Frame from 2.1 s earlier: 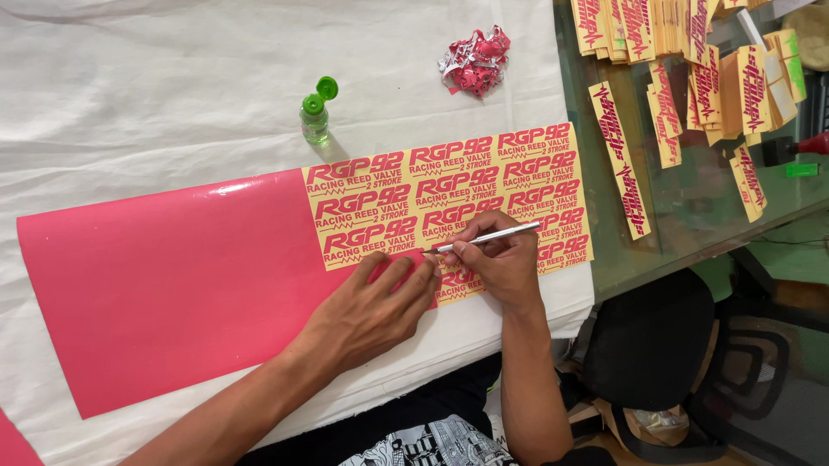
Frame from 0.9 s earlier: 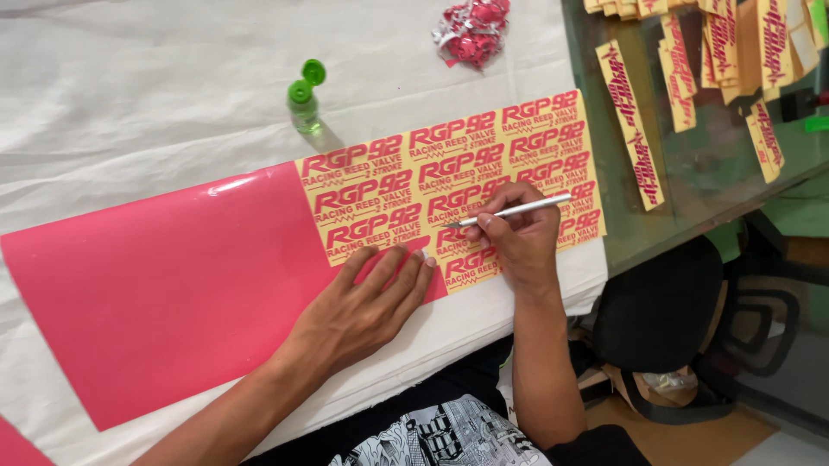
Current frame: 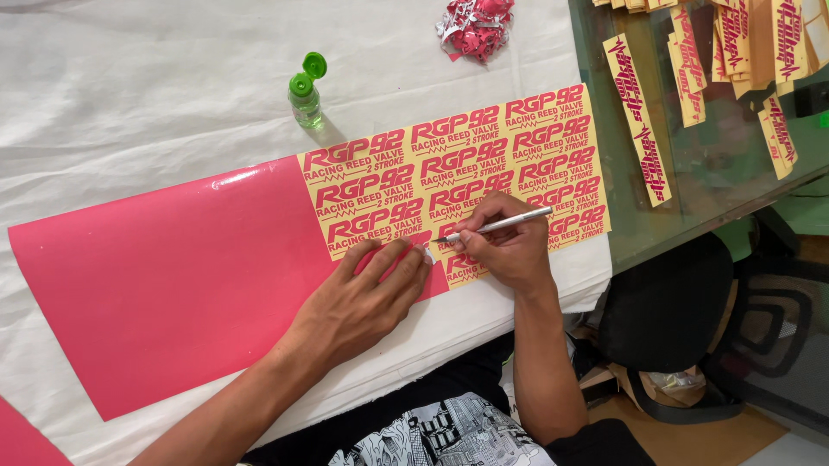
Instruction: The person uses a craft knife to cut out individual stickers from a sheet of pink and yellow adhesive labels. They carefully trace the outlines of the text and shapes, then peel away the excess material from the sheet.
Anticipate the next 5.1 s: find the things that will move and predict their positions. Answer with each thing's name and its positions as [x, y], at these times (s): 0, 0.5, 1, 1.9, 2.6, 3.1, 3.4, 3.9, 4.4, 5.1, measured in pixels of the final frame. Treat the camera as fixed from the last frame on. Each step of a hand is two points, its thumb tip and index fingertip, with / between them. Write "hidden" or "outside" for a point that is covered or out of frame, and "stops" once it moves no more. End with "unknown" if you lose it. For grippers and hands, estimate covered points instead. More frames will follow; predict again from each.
silver craft knife: [494, 225] [501, 222] [494, 246] [494, 246] [492, 234] [487, 240] [498, 247] [498, 246] [499, 246] [483, 257]
pink and white vinyl scrap: [425, 254] [424, 257] [419, 260] [416, 259] [413, 259] [414, 259] [413, 258] [408, 257] [401, 255] [396, 257]
left hand: [405, 286]/[418, 268] [407, 287]/[416, 269] [406, 284]/[411, 272] [407, 281]/[406, 274] [407, 280]/[404, 271] [404, 281]/[401, 273] [403, 281]/[399, 274] [407, 276]/[392, 276] [405, 270]/[385, 274] [398, 265]/[379, 273]
right hand: [457, 232]/[470, 230] [464, 228]/[478, 226] [462, 245]/[476, 242] [462, 240]/[476, 244] [461, 230]/[473, 232] [453, 238]/[468, 240] [469, 247]/[486, 245] [461, 245]/[481, 247] [462, 243]/[480, 247] [452, 253]/[469, 257]

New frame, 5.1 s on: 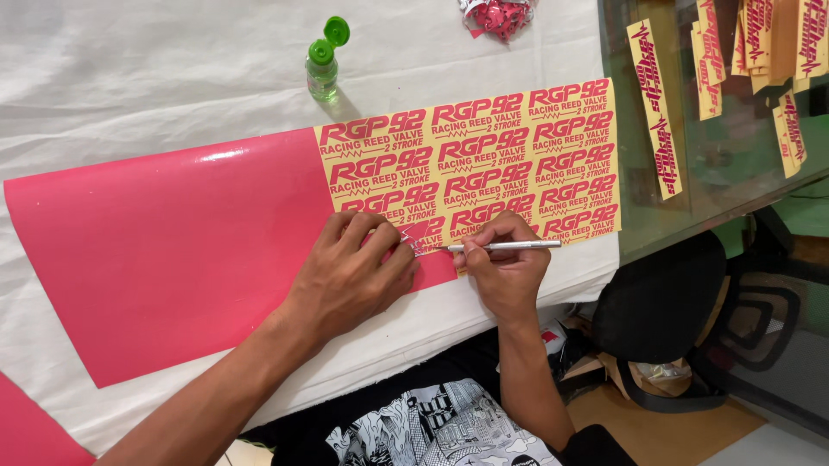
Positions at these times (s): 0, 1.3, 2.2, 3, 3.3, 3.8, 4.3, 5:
silver craft knife: [496, 246] [492, 242] [490, 240] [489, 240] [489, 240] [491, 240] [491, 239] [492, 228]
right hand: [464, 240]/[481, 245] [460, 238]/[473, 242] [460, 234]/[472, 238] [461, 234]/[473, 238] [460, 234]/[472, 238] [461, 234]/[476, 238] [465, 231]/[478, 235] [460, 220]/[474, 225]

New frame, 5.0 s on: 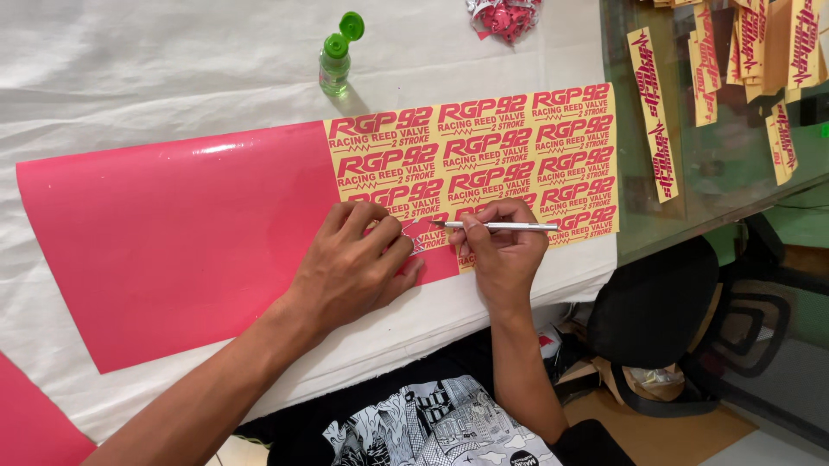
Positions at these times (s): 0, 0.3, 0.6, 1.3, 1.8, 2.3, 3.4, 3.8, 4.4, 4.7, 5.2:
silver craft knife: [495, 225] [494, 224] [492, 223] [497, 229] [490, 229] [496, 232] [492, 233] [494, 234] [491, 235] [486, 235] [481, 236]
left hand: [419, 251]/[395, 253] [419, 251]/[396, 254] [419, 250]/[395, 253] [420, 251]/[394, 255] [421, 252]/[393, 256] [419, 251]/[389, 255] [410, 243]/[381, 261] [412, 240]/[377, 261] stops
right hand: [464, 217]/[477, 222] [465, 216]/[478, 221] [464, 217]/[476, 220] [469, 218]/[482, 222] [461, 219]/[473, 224] [470, 225]/[483, 227] [466, 226]/[479, 229] [465, 225]/[480, 226] [461, 232]/[473, 233] [458, 232]/[472, 234] [451, 233]/[465, 233]

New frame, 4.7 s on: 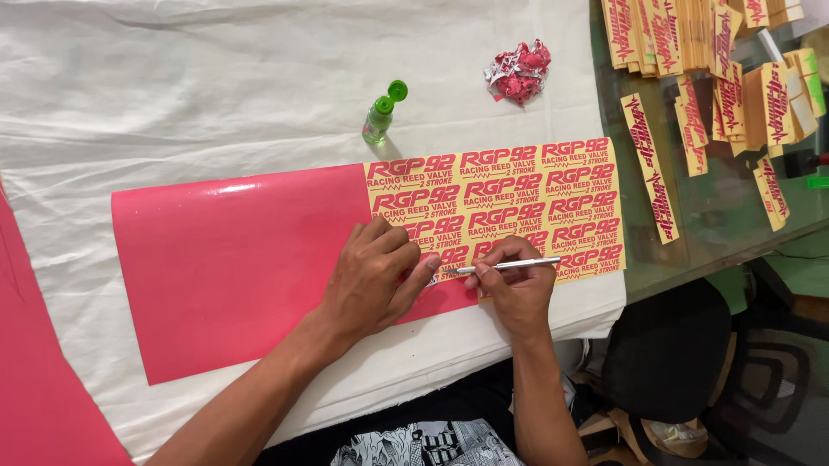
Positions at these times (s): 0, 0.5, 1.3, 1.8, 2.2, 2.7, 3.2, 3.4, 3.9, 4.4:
silver craft knife: [503, 265] [498, 266] [497, 262] [507, 261] [497, 257] [494, 258] [492, 257] [490, 260] [494, 257] [480, 261]
right hand: [477, 262]/[489, 264] [471, 263]/[484, 264] [474, 261]/[485, 260] [482, 250]/[493, 254] [473, 252]/[482, 254] [472, 253]/[481, 256] [470, 254]/[479, 256] [467, 254]/[478, 255] [471, 253]/[482, 256] [457, 259]/[467, 257]

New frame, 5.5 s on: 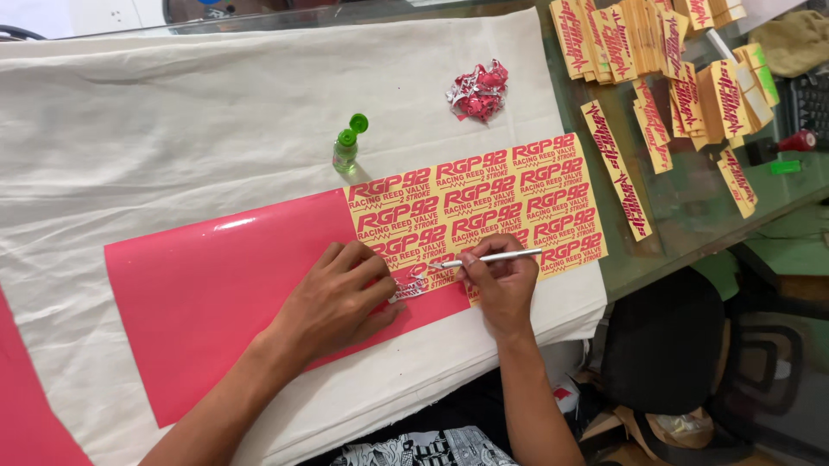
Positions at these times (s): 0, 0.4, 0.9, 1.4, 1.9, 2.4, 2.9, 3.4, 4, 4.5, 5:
silver craft knife: [484, 258] [485, 268] [484, 269] [491, 276] [483, 278] [485, 277] [487, 278] [481, 280] [491, 276] [483, 280] [481, 280]
right hand: [464, 255]/[474, 255] [460, 262]/[472, 264] [459, 266]/[472, 267] [466, 274]/[479, 274] [459, 274]/[471, 273] [460, 277]/[471, 276] [463, 275]/[472, 273] [457, 277]/[467, 277] [466, 274]/[476, 275] [460, 278]/[470, 278] [458, 278]/[466, 279]

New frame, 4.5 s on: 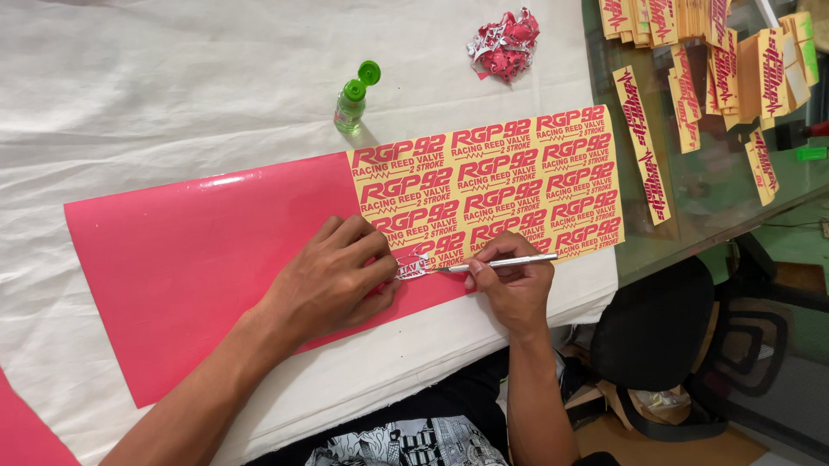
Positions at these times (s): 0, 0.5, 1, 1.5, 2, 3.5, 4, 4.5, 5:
silver craft knife: [496, 263] [494, 264] [494, 264] [494, 262] [503, 259] [473, 246] stops
right hand: [471, 259]/[481, 260] [469, 260]/[477, 261] [470, 258]/[479, 259] [469, 258]/[480, 258] [483, 252]/[488, 255] [430, 265]/[449, 230] stops

